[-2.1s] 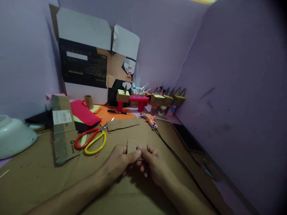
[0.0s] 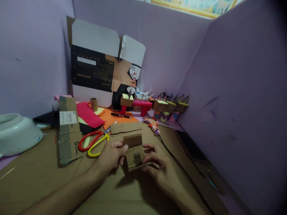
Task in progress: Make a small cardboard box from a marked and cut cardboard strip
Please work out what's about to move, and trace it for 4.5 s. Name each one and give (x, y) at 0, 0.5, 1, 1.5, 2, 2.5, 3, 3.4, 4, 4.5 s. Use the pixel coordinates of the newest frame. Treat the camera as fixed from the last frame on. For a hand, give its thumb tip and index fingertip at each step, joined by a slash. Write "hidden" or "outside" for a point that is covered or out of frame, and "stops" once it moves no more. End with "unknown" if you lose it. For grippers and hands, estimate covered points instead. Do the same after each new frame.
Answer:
small creased cardboard strip with barcode: (135, 153) (135, 172) (135, 172) (135, 169) (131, 162) (138, 173) (140, 177) (141, 181) (138, 179) (145, 181)
left hand: (129, 145)/(126, 155) (122, 165)/(130, 168) (122, 167)/(130, 167) (123, 162)/(131, 163) (131, 151)/(132, 154) (136, 166)/(141, 161) (134, 163)/(141, 165) (131, 171)/(145, 167) (138, 163)/(128, 171) (143, 165)/(134, 177)
right hand: (142, 167)/(143, 166) (144, 177)/(144, 172) (144, 173)/(141, 163) (143, 170)/(141, 156) (152, 166)/(147, 152) (140, 170)/(142, 165) (142, 171)/(141, 161) (143, 166)/(142, 173) (139, 165)/(138, 169) (141, 167)/(142, 167)

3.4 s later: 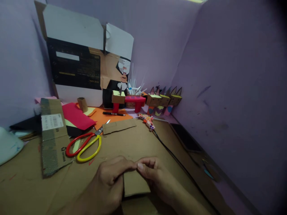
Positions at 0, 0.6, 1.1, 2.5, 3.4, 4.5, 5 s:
small creased cardboard strip with barcode: (135, 182) (132, 180) (139, 182) hidden (137, 168) (134, 168) (131, 166)
left hand: (124, 173)/(139, 167) (131, 164)/(121, 173) (136, 165)/(128, 179) unknown
right hand: (136, 166)/(136, 173) (133, 166)/(132, 170) (134, 169)/(135, 167) (143, 177)/(141, 159) (139, 169)/(140, 162) (138, 166)/(139, 152) (137, 173)/(139, 164)

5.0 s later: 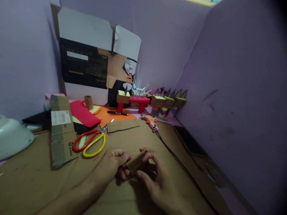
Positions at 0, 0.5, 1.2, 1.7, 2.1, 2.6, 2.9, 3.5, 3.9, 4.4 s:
small creased cardboard strip with barcode: (135, 164) (139, 161) (137, 166) (129, 163) (129, 164) (130, 167) (134, 163) (137, 168) (137, 170) (137, 171)
left hand: (135, 153)/(130, 163) (133, 149)/(131, 163) (131, 155)/(135, 142) (128, 141)/(127, 144) (129, 142)/(129, 142) (130, 145)/(130, 141) (135, 155)/(140, 148) (135, 154)/(144, 155) (136, 159)/(142, 159) (135, 160)/(143, 160)
right hand: (140, 171)/(142, 163) (146, 171)/(148, 154) (145, 167)/(140, 153) (136, 181)/(136, 173) (134, 186)/(135, 176) (133, 198)/(133, 168) (137, 176)/(142, 162) (142, 164)/(141, 167) (143, 164)/(145, 167) (143, 162)/(140, 157)

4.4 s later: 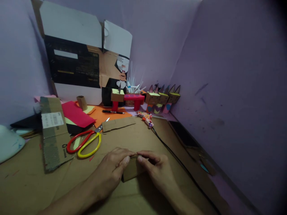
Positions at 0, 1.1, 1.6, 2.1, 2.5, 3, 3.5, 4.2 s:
small creased cardboard strip with barcode: (133, 167) (134, 162) (147, 147) (147, 142) (133, 160) (130, 166) (133, 153) (136, 165)
left hand: (130, 157)/(138, 156) (132, 155)/(135, 151) (112, 137)/(120, 141) (120, 143)/(121, 141) (129, 176)/(132, 144) (126, 175)/(130, 157) (124, 161)/(128, 144) (129, 160)/(133, 152)
right hand: (139, 158)/(135, 154) (143, 155)/(144, 153) (150, 150)/(153, 145) (150, 149)/(153, 143) (141, 153)/(142, 153) (138, 163)/(137, 162) (143, 161)/(142, 153) (135, 159)/(137, 156)

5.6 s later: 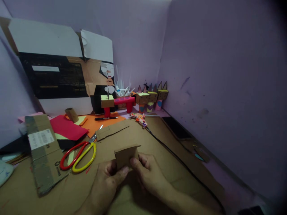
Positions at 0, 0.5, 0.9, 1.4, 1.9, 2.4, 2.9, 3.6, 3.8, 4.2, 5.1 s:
small creased cardboard strip with barcode: (126, 158) (121, 156) (121, 159) (120, 172) (127, 180) (130, 173) (130, 172) (129, 172) (129, 169) (127, 165) (128, 162)
left hand: (133, 168)/(133, 171) (118, 151)/(119, 156) (118, 154)/(118, 162) (114, 149)/(112, 161) (111, 204)/(127, 191) (113, 200)/(129, 188) (120, 197)/(130, 189) (115, 204)/(128, 191) (117, 200)/(130, 187) (118, 183)/(120, 188) (120, 170)/(117, 178)
right hand: (128, 155)/(133, 168) (129, 165)/(130, 155) (126, 171)/(133, 155) (134, 175)/(131, 183) (141, 177)/(136, 183) (143, 178)/(137, 184) (152, 189)/(135, 184) (146, 186)/(132, 183) (147, 189)/(132, 182) (140, 175)/(140, 182) (137, 167)/(140, 175)

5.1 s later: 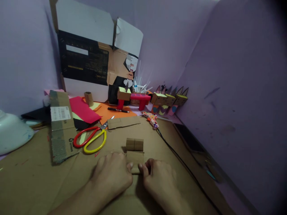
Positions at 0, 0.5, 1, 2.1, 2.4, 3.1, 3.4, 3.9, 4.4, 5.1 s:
small creased cardboard strip with barcode: (135, 157) (135, 157) (135, 157) (135, 159) (136, 159) (137, 162) (140, 163) (139, 160) (139, 150) (136, 158)
right hand: (144, 164)/(145, 173) (141, 164)/(148, 175) (140, 186)/(131, 177) (149, 188)/(139, 182) (140, 155)/(139, 150) (147, 148)/(139, 147) (141, 158)/(138, 148) (140, 161)/(139, 148) (143, 154)/(141, 148) (144, 161)/(139, 150)

